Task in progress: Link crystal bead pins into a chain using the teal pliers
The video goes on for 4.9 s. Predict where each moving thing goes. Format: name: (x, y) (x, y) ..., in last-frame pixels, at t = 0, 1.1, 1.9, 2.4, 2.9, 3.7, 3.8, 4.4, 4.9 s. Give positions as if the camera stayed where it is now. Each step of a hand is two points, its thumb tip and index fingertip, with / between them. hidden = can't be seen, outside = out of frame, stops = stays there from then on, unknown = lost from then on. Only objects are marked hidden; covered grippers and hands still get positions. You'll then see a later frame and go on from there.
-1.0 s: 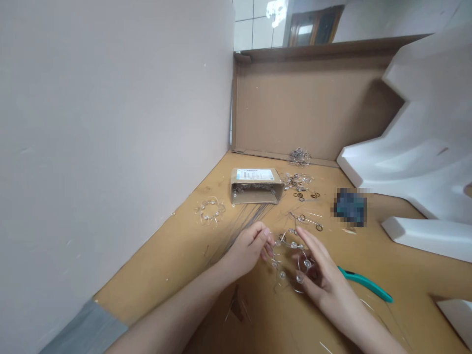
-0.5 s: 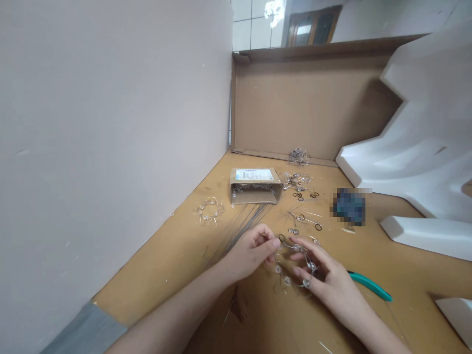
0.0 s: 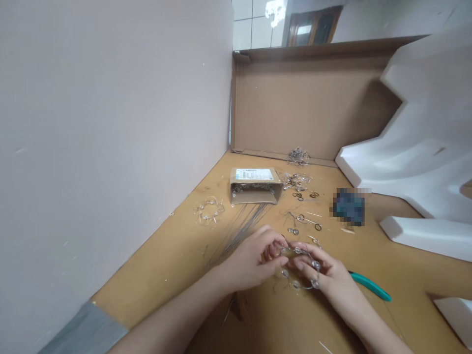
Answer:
crystal bead chain: (298, 269) (309, 279) (309, 278) (304, 285) (294, 294) (280, 282) (280, 283) (280, 272) (280, 275)
left hand: (286, 261)/(287, 252) (291, 269)/(283, 271) (296, 272)/(281, 272) (291, 270)/(283, 263) (291, 259)/(292, 267) (283, 245)/(281, 250) (282, 245)/(280, 250) (274, 238)/(271, 245) (270, 243)/(272, 250)
right hand: (296, 260)/(291, 246) (297, 260)/(294, 257) (294, 257)/(294, 264) (291, 267)/(282, 264) (281, 281)/(276, 274) (295, 270)/(288, 262) (296, 266)/(288, 257) (296, 262)/(290, 252) (294, 261)/(290, 253)

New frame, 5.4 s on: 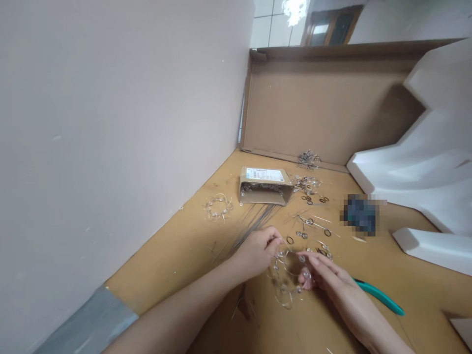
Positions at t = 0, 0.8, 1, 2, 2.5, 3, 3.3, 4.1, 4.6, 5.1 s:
crystal bead chain: (289, 275) (283, 281) (285, 282) (287, 291) stops
single crystal bead pin: hidden hidden hidden hidden hidden hidden (305, 234) (304, 250) stops
left hand: (281, 240)/(282, 248) (278, 246)/(280, 257) (280, 249)/(279, 257) (280, 233)/(271, 246) (277, 233)/(275, 242) (304, 238)/(303, 242) (301, 237)/(301, 243) (309, 249)/(298, 251) (307, 250)/(300, 249) (304, 251)/(301, 253)
right hand: (309, 256)/(296, 255) (297, 267)/(291, 264) (301, 266)/(297, 262) (327, 232)/(326, 223) (342, 236)/(341, 231) (319, 243)/(316, 250) (307, 242)/(311, 247) (309, 256)/(309, 260) (308, 259)/(306, 252) (310, 254)/(305, 244)

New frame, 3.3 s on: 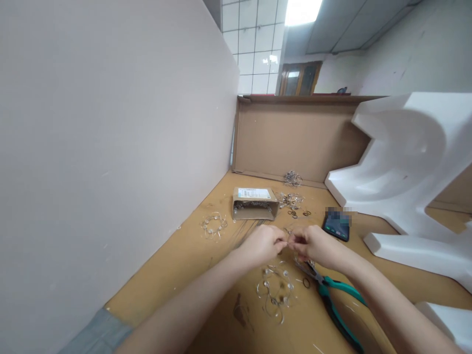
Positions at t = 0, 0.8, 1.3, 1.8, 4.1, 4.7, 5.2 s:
teal needle-nose pliers: (330, 288) (330, 288) (330, 288) (330, 288) (325, 263) hidden hidden
single crystal bead pin: (288, 242) (287, 254) (287, 253) (288, 254) (285, 257) (287, 255) (282, 255)
left hand: (285, 245)/(286, 250) (289, 252)/(283, 256) (288, 253)/(284, 254) (287, 255)/(286, 258) (285, 254)/(280, 256) (290, 256)/(284, 263) (285, 257)/(276, 264)
right hand: (290, 248)/(293, 252) (291, 258)/(292, 264) (290, 261)/(290, 257) (291, 256)/(289, 250) (360, 267)/(337, 256) unknown

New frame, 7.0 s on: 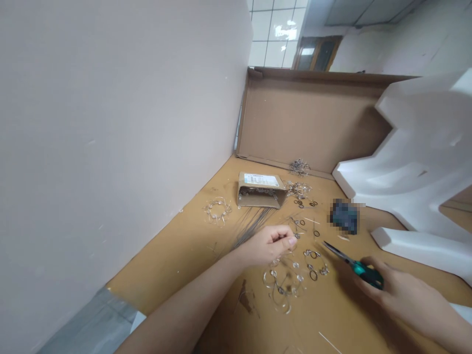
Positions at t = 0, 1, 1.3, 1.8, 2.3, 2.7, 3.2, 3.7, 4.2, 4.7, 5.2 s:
crystal bead chain: (284, 282) (284, 282) (284, 282) (290, 278) (290, 287) (291, 282) (293, 275) (290, 266) (297, 274) (298, 277) (298, 279)
single crystal bead pin: (296, 240) (300, 256) (303, 252) (307, 253) (298, 261) (300, 261) hidden hidden hidden hidden hidden
left hand: (298, 240)/(289, 249) (299, 261)/(290, 265) (288, 247)/(282, 237) (286, 262)/(286, 259) (290, 268)/(292, 256) (296, 259)/(301, 249) (294, 256)/(302, 259) (289, 244)/(294, 247) (293, 246)/(296, 255) (289, 253)/(290, 263) (289, 255)/(288, 265)
right hand: (357, 274)/(360, 268) (303, 257)/(300, 267) (314, 253)/(306, 255) (311, 261)/(306, 261) (305, 265)/(298, 268) (303, 262)/(300, 269) (304, 256)/(303, 261) (299, 264)/(296, 257) (306, 262)/(296, 260) (305, 261)/(301, 257) (306, 260)/(298, 261)

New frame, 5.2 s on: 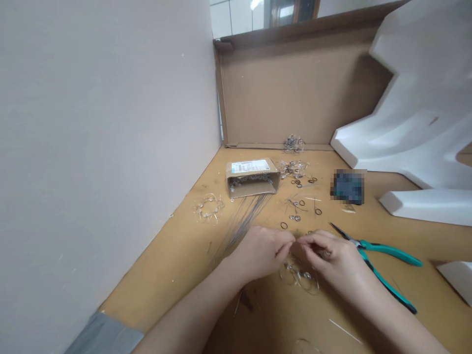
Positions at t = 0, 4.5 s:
teal needle-nose pliers: (366, 250) (352, 263)
left hand: (288, 244)/(288, 254) (298, 238)/(294, 239)
right hand: (307, 246)/(299, 248) (367, 277)/(353, 254)

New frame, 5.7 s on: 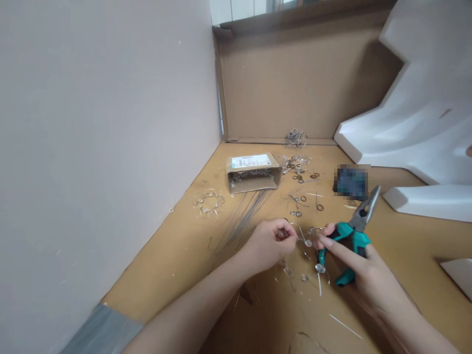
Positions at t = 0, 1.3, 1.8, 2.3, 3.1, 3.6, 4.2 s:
teal needle-nose pliers: (352, 234) (354, 241) (352, 238) (346, 244) (334, 244) stops
crystal bead chain: (304, 261) (304, 262) (302, 262) (301, 261) (291, 231) (291, 236) (288, 240)
left hand: (298, 240)/(295, 241) (302, 245)/(298, 245) (305, 246)/(302, 246) (305, 244)/(301, 246) (280, 217)/(284, 225) (283, 220)/(285, 224) (285, 211)/(286, 223)
right hand: (324, 235)/(327, 233) (323, 238)/(325, 241) (319, 240)/(322, 239) (321, 241)/(320, 243) (333, 251)/(330, 244) (332, 250)/(332, 239) (333, 249)/(329, 239)

